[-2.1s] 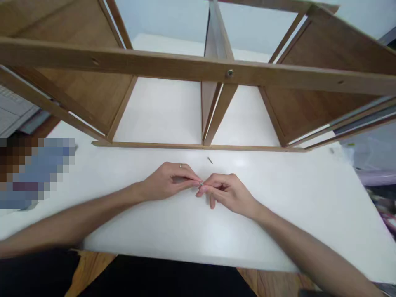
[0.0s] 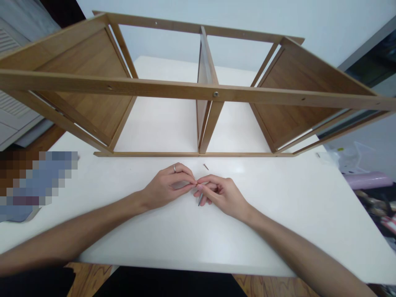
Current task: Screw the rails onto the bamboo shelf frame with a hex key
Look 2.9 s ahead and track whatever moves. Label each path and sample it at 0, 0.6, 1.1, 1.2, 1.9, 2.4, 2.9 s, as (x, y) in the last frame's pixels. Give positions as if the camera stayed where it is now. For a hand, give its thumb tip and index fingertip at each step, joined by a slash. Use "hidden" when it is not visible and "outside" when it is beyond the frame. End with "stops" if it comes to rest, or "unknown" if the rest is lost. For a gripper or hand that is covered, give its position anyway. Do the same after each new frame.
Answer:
bamboo shelf frame: (205, 87) (205, 87) (205, 87) (205, 87) (205, 87) (215, 80) (222, 81)
L-shaped metal hex key: (201, 198) (263, 146) (282, 141) (281, 141) (274, 125) (261, 124) (229, 138)
small metal screw: (196, 183) (276, 135) (297, 131) (293, 132) (281, 114) (266, 115) (228, 120)
left hand: (193, 184)/(195, 184) (144, 168)/(139, 149) (60, 148)/(105, 140) (59, 139)/(98, 128) (114, 140)/(107, 129) (130, 144)/(123, 135) (155, 150)/(152, 146)
right hand: (197, 186)/(195, 186) (281, 140)/(274, 138) (297, 136)/(291, 135) (297, 136)/(292, 136) (283, 112)/(279, 118) (267, 112)/(263, 119) (233, 125)/(233, 123)

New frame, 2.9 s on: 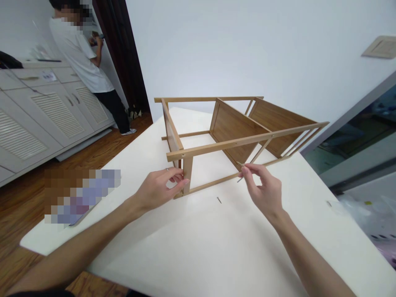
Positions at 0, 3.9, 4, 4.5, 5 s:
bamboo shelf frame: (235, 139) (215, 126) (215, 126) (214, 126) (215, 129)
L-shaped metal hex key: (241, 177) hidden (188, 162) (184, 159) (181, 155)
small metal screw: (239, 164) hidden (186, 156) (184, 155) hidden
left hand: (186, 180)/(183, 176) (176, 153)/(182, 137) (175, 153)/(181, 138) (175, 154)/(183, 137) (177, 158)/(183, 138)

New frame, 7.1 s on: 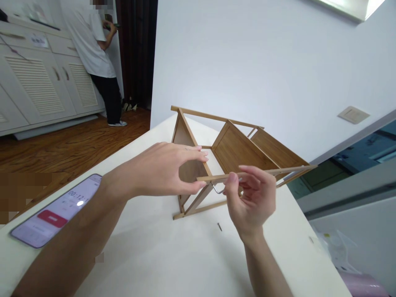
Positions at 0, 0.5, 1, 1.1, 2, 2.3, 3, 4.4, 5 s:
L-shaped metal hex key: (218, 191) (216, 193) (206, 194) (208, 194) (214, 192) (211, 195) (215, 188) (217, 189) (208, 195)
right hand: (230, 177)/(236, 175) (212, 199)/(213, 193) (215, 185)/(216, 182) (222, 176)/(220, 173) (217, 197)/(217, 195) (201, 204)/(204, 200) (219, 171)/(217, 163) (228, 178)/(225, 177) (197, 201)/(198, 204)

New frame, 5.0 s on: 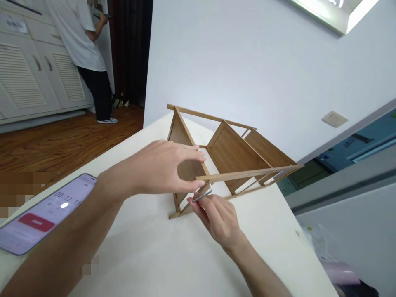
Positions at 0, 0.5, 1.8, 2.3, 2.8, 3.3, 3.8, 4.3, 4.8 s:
bamboo shelf frame: (228, 155) (227, 155) (226, 155) (225, 154) (225, 154) (223, 153) (221, 150) (220, 149) (220, 147)
L-shaped metal hex key: (205, 194) (202, 193) (206, 193) (209, 186) (208, 183) (205, 194) (216, 193) (215, 195) (215, 198)
left hand: (200, 181)/(205, 162) (201, 182)/(206, 164) (202, 182)/(206, 165) (202, 182)/(206, 166) (201, 182)/(205, 166) (200, 181)/(206, 166) (200, 181)/(207, 167) (201, 180)/(206, 165) (200, 179)/(202, 171)
right hand: (194, 200)/(195, 203) (191, 192)/(198, 194) (194, 198)/(194, 204) (217, 180)/(214, 176) (211, 186)/(210, 186) (193, 205)/(187, 207) (205, 202)/(198, 200) (203, 208)/(196, 201) (206, 206)/(197, 201)

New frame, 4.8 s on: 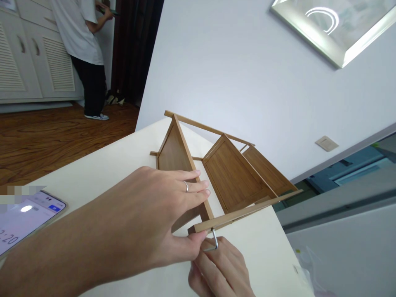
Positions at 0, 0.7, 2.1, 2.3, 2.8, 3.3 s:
bamboo shelf frame: (228, 177) (233, 168) (238, 173) (241, 173) (240, 174) (244, 176)
L-shaped metal hex key: (215, 245) (212, 238) outside outside (228, 289) (244, 273)
left hand: (199, 223)/(203, 208) (222, 244)/(217, 207) (220, 251)/(210, 195) (217, 241)/(210, 196) (208, 230)/(210, 196) (206, 241)/(207, 200)
right hand: (202, 253)/(191, 252) (201, 251)/(190, 255) outside/(239, 291) outside outside (243, 287)/(235, 274)

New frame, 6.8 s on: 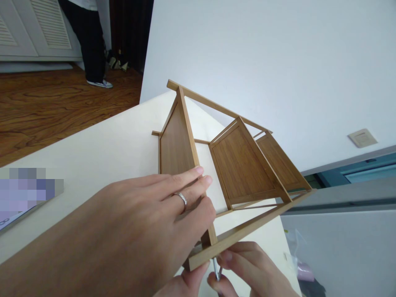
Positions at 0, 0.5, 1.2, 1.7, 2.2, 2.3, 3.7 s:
bamboo shelf frame: (234, 167) (235, 168) (245, 180) (240, 182) (235, 180) stops
L-shaped metal hex key: hidden hidden (213, 258) (215, 258) (207, 280) (207, 278) (221, 280)
left hand: (190, 230)/(206, 214) (187, 231)/(204, 215) (201, 241)/(202, 210) (202, 243)/(201, 206) (206, 279)/(203, 202) (207, 279)/(203, 203) (211, 263)/(205, 204)

